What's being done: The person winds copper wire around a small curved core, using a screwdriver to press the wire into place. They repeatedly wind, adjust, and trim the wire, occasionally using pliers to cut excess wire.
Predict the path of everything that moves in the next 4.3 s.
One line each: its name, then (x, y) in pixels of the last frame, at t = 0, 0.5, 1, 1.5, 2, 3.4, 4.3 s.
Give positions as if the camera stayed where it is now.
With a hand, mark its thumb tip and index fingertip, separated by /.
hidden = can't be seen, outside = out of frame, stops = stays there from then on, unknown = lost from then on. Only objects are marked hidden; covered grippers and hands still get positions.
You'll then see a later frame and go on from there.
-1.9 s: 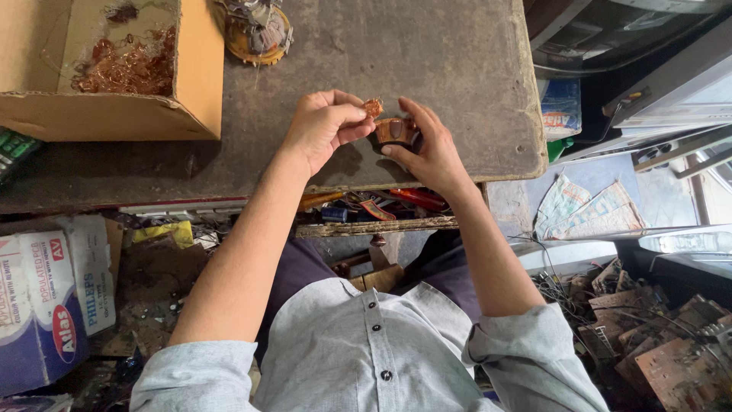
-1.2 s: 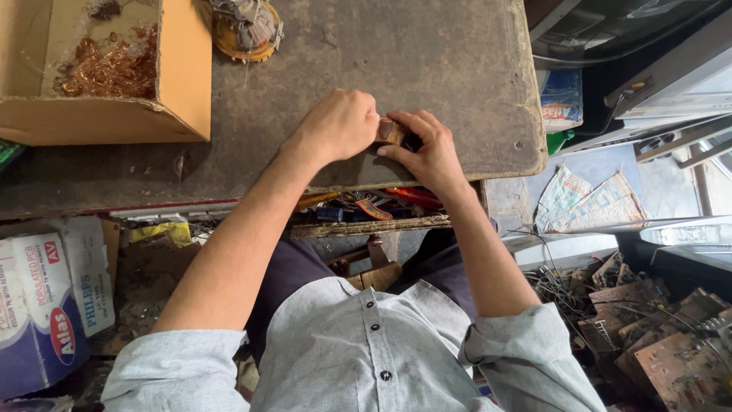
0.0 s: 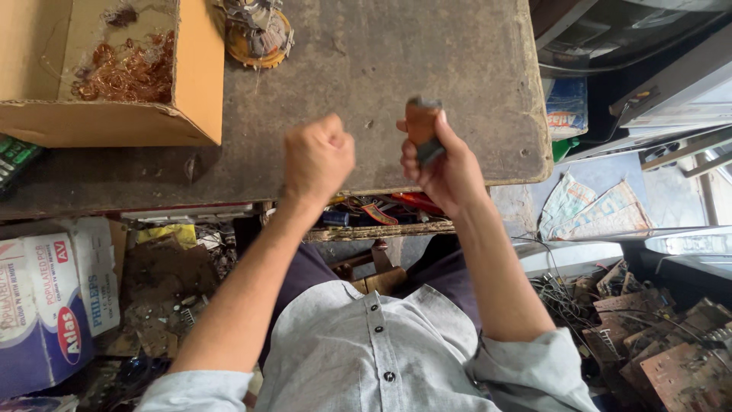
curved copper-wound core: (423, 127) (429, 103) (437, 72) (449, 78) (466, 102) (607, 264) (576, 274)
left hand: (340, 132)/(331, 147) (460, 10)/(446, 41) outside (425, 57)/(409, 98) (322, 59)/(304, 97) outside (661, 195)/(667, 195)
right hand: (444, 114)/(401, 128) (441, 133)/(488, 37) (428, 108)/(414, 104) (428, 99)/(433, 106) (473, 126)/(465, 140) outside/(704, 251) outside

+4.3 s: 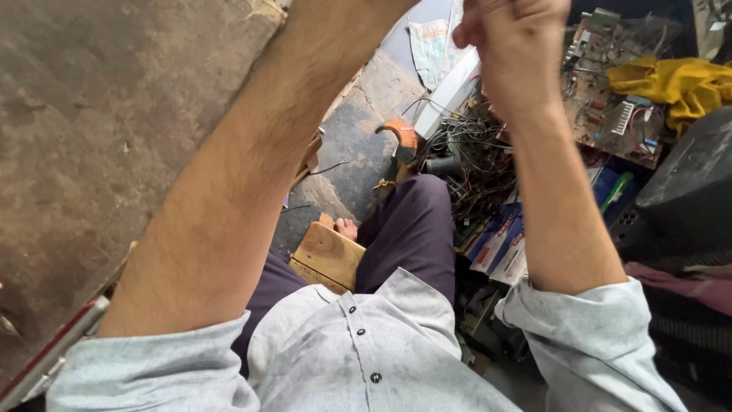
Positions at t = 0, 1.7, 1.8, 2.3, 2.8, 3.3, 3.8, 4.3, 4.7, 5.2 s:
curved copper-wound core: (399, 133) (372, 165) (339, 153) outside (33, 136) stops
small ball of copper wire: hidden hidden hidden hidden hidden (93, 204) (164, 194) (194, 207) (164, 202) (179, 208)
left hand: (398, 11)/(403, 7) (160, 7)/outside (127, 9)/outside outside outside (118, 205)/(80, 176) (150, 210)/(148, 191) (174, 214)/(174, 208) (157, 205)/(160, 201) (156, 219)/(158, 216)
right hand: outside/(446, 4) (361, 18)/(355, 34) (328, 14)/(324, 31) (157, 21)/(158, 42) outside (158, 223)/(92, 125) (178, 197)/(179, 205) (190, 213)/(193, 212) (191, 216)/(189, 219) (203, 212)/(191, 211)

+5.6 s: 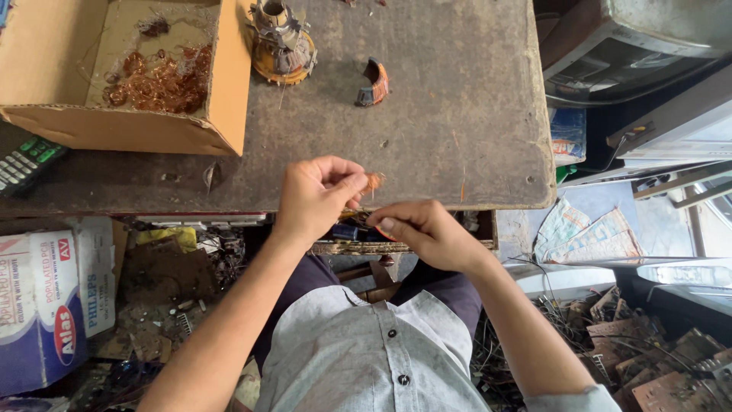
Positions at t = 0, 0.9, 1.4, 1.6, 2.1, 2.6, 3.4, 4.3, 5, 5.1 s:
curved copper-wound core: (375, 85) (375, 85) (375, 85) (375, 85) (375, 85) (375, 85) (380, 132) (386, 140) (399, 124) (400, 123)
small ball of copper wire: (373, 181) (394, 148) (384, 164) (374, 139) (375, 145) (387, 150) (389, 168) hidden hidden hidden
left hand: (372, 182)/(372, 182) (383, 127)/(386, 129) (380, 150)/(381, 150) (365, 132)/(366, 131) (368, 140)/(370, 142) (378, 142)/(379, 143) (380, 156)/(382, 156) (376, 149)/(371, 145) (391, 123)/(381, 139) (392, 122)/(381, 139)
right hand: (386, 213)/(379, 208) (395, 135)/(393, 132) (395, 149)/(393, 142) (381, 178)/(370, 165) (383, 184)/(373, 174) (387, 166)/(384, 157) (389, 148)/(386, 135) (388, 154)/(389, 140) (410, 134)/(406, 131) (409, 133)/(406, 130)

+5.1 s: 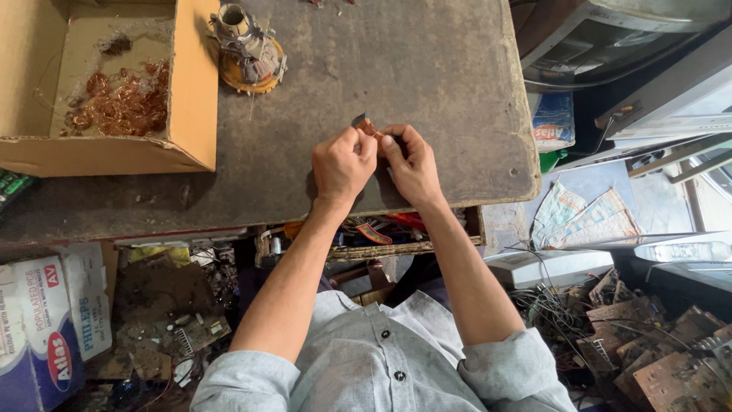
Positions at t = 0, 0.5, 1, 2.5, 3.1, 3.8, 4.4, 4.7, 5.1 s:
curved copper-wound core: (372, 130) (360, 171) (361, 194) (401, 156) (400, 227) (419, 128) (341, 128) (344, 140) (348, 148)
small ball of copper wire: hidden hidden hidden hidden hidden hidden hidden (344, 200) (391, 219)
left hand: (365, 129)/(356, 147) (354, 120)/(342, 132) (340, 135)/(328, 149) (330, 149)/(320, 177) (312, 108)/(301, 131) (343, 138)/(320, 111) (338, 123)/(314, 109) (340, 146)/(323, 109) (357, 166)/(351, 128)
right hand: (384, 138)/(382, 135) (376, 164)/(370, 160) (391, 191)/(387, 190) (425, 146)/(413, 151) (427, 196)/(414, 197) (432, 102)/(443, 50) (372, 144)/(389, 102) (382, 151)/(373, 143) (372, 140)/(365, 144)

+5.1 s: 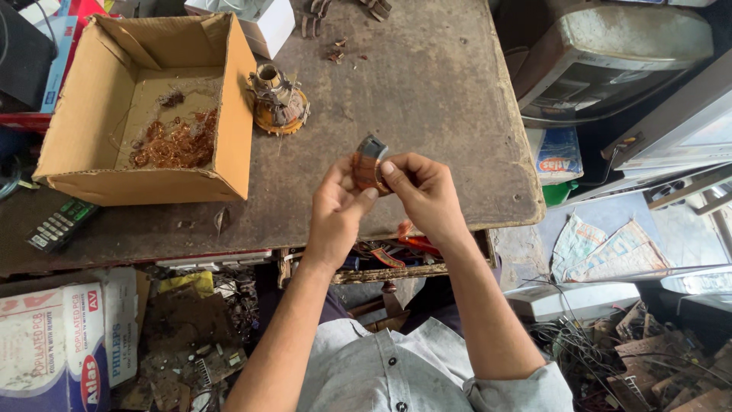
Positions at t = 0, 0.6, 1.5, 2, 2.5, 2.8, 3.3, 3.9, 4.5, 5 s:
curved copper-wound core: (369, 167) (365, 163) (335, 188) (312, 184) (334, 149) (346, 138) (344, 144) (337, 148) (380, 157) (371, 178)
small ball of copper wire: (405, 230) (380, 238) (395, 227) (403, 221) (406, 146) stops
left hand: (375, 190)/(369, 158) (361, 160)/(363, 158) (296, 157)/(346, 165) (336, 184)/(324, 147) (336, 163)/(337, 133) (355, 159)/(355, 128) (366, 146)/(348, 130) (366, 152)/(349, 141) (316, 167)/(313, 165) (354, 163)/(365, 160)
right hand: (388, 168)/(381, 172) (356, 194)/(369, 192) (380, 164)/(380, 165) (390, 142)/(393, 142) (399, 125)/(404, 101) (378, 151)/(377, 112) (359, 163)/(365, 167) (387, 144)/(393, 141) (394, 142)/(394, 140) (376, 152)/(377, 151)

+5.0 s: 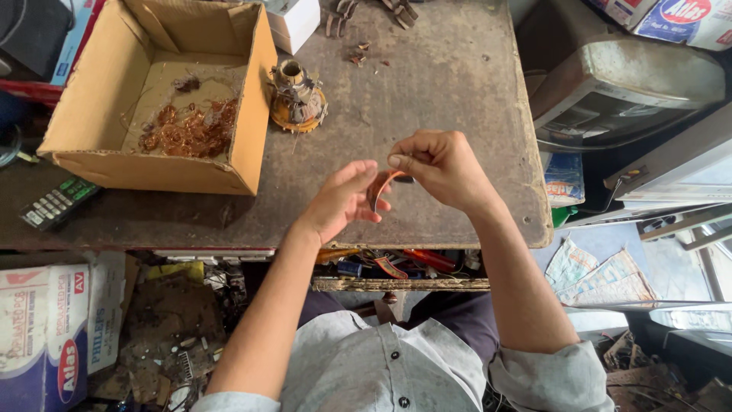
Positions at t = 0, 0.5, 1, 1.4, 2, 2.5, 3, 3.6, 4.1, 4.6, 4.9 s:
curved copper-wound core: (383, 185) (370, 160) (371, 155) (377, 166) (386, 193) (383, 200) (384, 202) (381, 200) (335, 170) (344, 173) (344, 174)
left hand: (368, 169)/(377, 167) (374, 168)/(373, 143) (384, 176)/(353, 127) (375, 171)/(373, 145) (383, 184)/(388, 175) (374, 198)/(379, 190) (376, 203)/(378, 196) (367, 188)/(369, 189) (346, 171)/(345, 176) (352, 187)/(347, 179) (353, 189)/(349, 179)
right hand: (392, 160)/(393, 159) (417, 162)/(420, 159) (398, 165)/(397, 161) (402, 159)/(401, 154) (395, 182)/(390, 171) (388, 194)/(384, 180) (386, 194)/(383, 185) (393, 191)/(389, 183) (424, 240)/(421, 207) (359, 280)/(371, 259) (368, 288)/(366, 266)

